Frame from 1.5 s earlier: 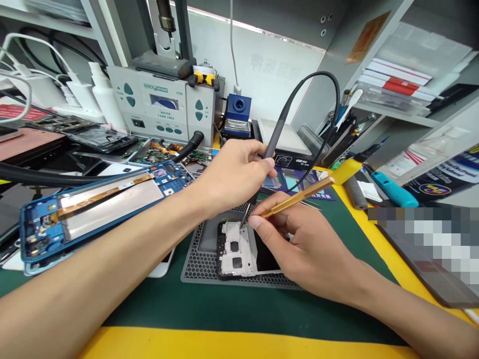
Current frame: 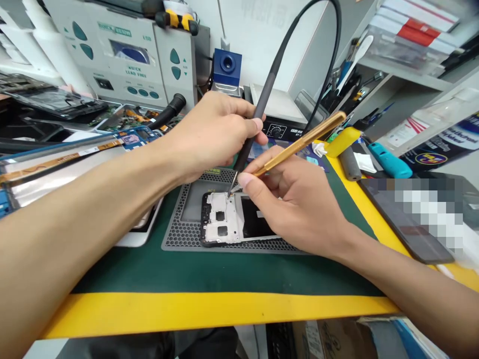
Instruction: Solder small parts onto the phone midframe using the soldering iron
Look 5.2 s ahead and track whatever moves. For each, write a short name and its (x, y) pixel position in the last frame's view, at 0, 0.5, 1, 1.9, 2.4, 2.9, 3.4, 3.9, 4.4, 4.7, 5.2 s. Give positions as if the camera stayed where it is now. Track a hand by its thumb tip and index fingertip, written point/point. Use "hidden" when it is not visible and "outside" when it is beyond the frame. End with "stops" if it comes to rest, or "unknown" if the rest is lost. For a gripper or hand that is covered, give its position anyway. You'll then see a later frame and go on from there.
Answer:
black soldering iron: (254, 125) (252, 131) (253, 129) (256, 127) (255, 126) (255, 128) (255, 130) (257, 129) (254, 125) (254, 122) (253, 114)
gold-handled precision tool: (292, 151) (287, 157) (287, 156) (281, 157) (282, 154) (282, 151) (281, 151) (288, 147) (280, 152) (279, 152) (316, 133)
left hand: (262, 125)/(268, 140) (257, 130)/(263, 143) (256, 131)/(266, 139) (263, 128)/(267, 137) (265, 129)/(267, 128) (266, 130)/(265, 123) (269, 130)/(262, 115) (274, 130)/(259, 128) (270, 130)/(253, 132) (270, 128)/(251, 126) (283, 108)/(252, 111)
right hand: (244, 180)/(244, 190) (243, 183)/(241, 191) (244, 184)/(241, 191) (244, 185)/(241, 194) (243, 184)/(240, 192) (245, 185)/(242, 191) (244, 183)/(245, 192) (243, 183)/(245, 192) (242, 185)/(243, 195) (243, 184)/(243, 194) (253, 185)/(255, 191)

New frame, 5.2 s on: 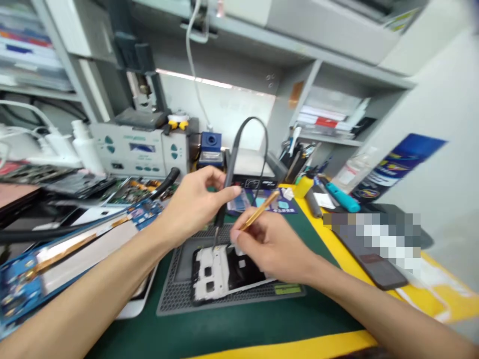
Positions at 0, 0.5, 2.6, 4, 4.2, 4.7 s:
black soldering iron: (226, 192) (220, 187) (216, 190) (218, 201) (218, 201) (219, 198)
gold-handled precision tool: (257, 214) (292, 226) (310, 241) stops
solder wire spool: hidden hidden (376, 109) (249, 190) (247, 192) (251, 201)
left hand: (244, 188)/(226, 190) (238, 178)/(224, 186) (233, 176)/(222, 193) (247, 184)/(233, 198) (245, 185)/(234, 195) (252, 196)/(239, 198)
right hand: (232, 240)/(234, 245) (280, 247)/(300, 247) (377, 106)/(376, 104) (273, 190)/(270, 207) (279, 189)/(280, 205) (291, 180)/(293, 197)

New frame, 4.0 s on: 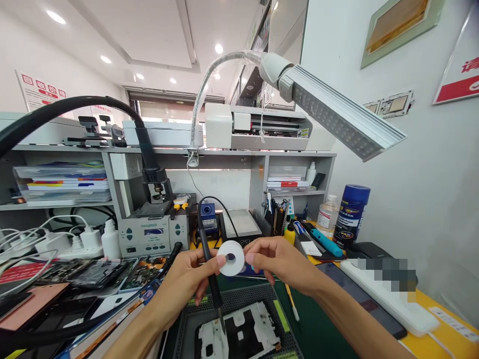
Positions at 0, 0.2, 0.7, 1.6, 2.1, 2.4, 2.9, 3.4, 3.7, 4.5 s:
black soldering iron: (210, 271) (211, 271) (211, 268) (216, 269) (206, 256) (209, 259) (206, 265) (205, 256) (203, 254) (207, 257)
solder wire spool: (231, 258) (231, 260) (234, 266) (237, 261) (229, 256) (231, 256) (265, 276) (248, 290) (242, 303) (238, 310)
left hand: (228, 255)/(222, 265) (227, 256)/(223, 263) (232, 263)/(227, 265) (234, 268)/(226, 269) (231, 253)/(225, 260) (234, 257)/(228, 261) (218, 256)/(217, 249) (212, 255)/(217, 256) (208, 257)/(213, 267) (212, 261)/(216, 271)
right hand: (243, 257)/(247, 269) (249, 255)/(252, 266) (256, 246)/(260, 259) (252, 251)/(256, 261) (235, 277)/(234, 244) (230, 267)/(229, 240) (260, 251)/(252, 272) (237, 287)/(241, 290) (233, 303)/(234, 305) (228, 312)/(230, 314)

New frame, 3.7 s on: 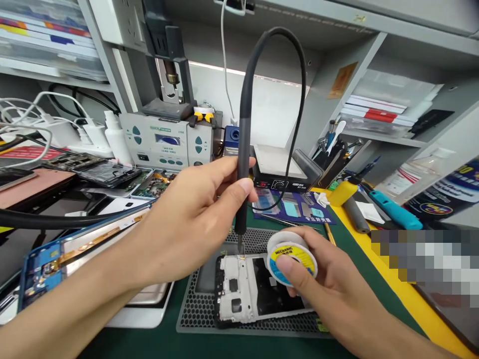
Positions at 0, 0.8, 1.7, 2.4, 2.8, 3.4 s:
solder wire spool: (291, 258) (281, 264) (276, 268) (273, 270) stops
left hand: (254, 184)/(256, 201) (255, 192)/(258, 208) (253, 190)/(239, 209) (248, 189)/(237, 207) (248, 188)/(239, 206) (252, 186)/(244, 206)
right hand: (279, 255)/(274, 254) (268, 263)/(268, 263) (266, 275)/(264, 262) (267, 279)/(261, 265) stops

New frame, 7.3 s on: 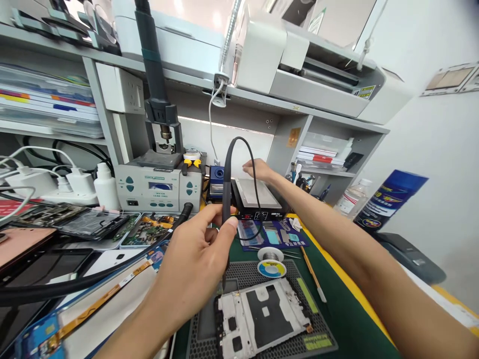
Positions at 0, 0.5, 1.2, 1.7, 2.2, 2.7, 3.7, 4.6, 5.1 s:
black soldering iron: (226, 219) (222, 219) (219, 212) (215, 212) (212, 213) (211, 208) (215, 208) (334, 236) (323, 240)
phone midframe: (262, 317) (262, 317) (262, 317) (262, 317) (260, 317) (270, 318) (252, 314) (276, 356) (255, 321)
solder wire spool: (271, 262) (272, 269) (263, 247) (262, 261) stops
left hand: (241, 216)/(238, 215) (236, 210)/(234, 213) (235, 207)/(231, 212) (229, 207)/(227, 207) (225, 202)/(224, 202) (228, 200)/(223, 199) (233, 202)/(225, 192) (294, 311)/(273, 262) outside/(247, 307)
right hand: (241, 173)/(243, 170) (275, 272)/(272, 263) (267, 252)/(263, 244) (278, 274)/(268, 248) outside/(263, 285) outside/(276, 302) (246, 320)/(256, 342) (323, 234)/(320, 247) (308, 236)/(316, 251)

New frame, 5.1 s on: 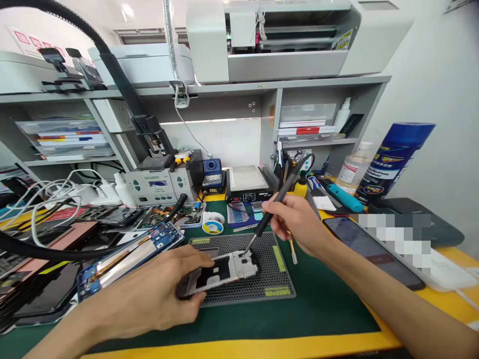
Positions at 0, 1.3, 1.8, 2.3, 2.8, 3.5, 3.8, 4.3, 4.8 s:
black soldering iron: (272, 207) (280, 194) (294, 195) (273, 224) (270, 222) (270, 219) (270, 221) (271, 224) (268, 228)
solder wire spool: (213, 223) (213, 223) (212, 212) (219, 217) (223, 219) (225, 230) (225, 230) (224, 231) (224, 238)
left hand: (195, 295)/(217, 265) (209, 230)/(215, 206) (215, 212)/(216, 205) (224, 216)/(223, 212) (220, 215)/(219, 208) (219, 217)/(228, 227) (232, 237)/(232, 233) (229, 237)/(228, 234) (233, 240)/(230, 240)
right hand: (258, 205)/(268, 217) (271, 188)/(276, 200) (272, 187)/(265, 186) (248, 224)/(248, 221) (244, 228)/(243, 220) (248, 223)/(248, 225) (248, 225)/(246, 227) (250, 226)/(248, 228) (249, 230)/(245, 232)

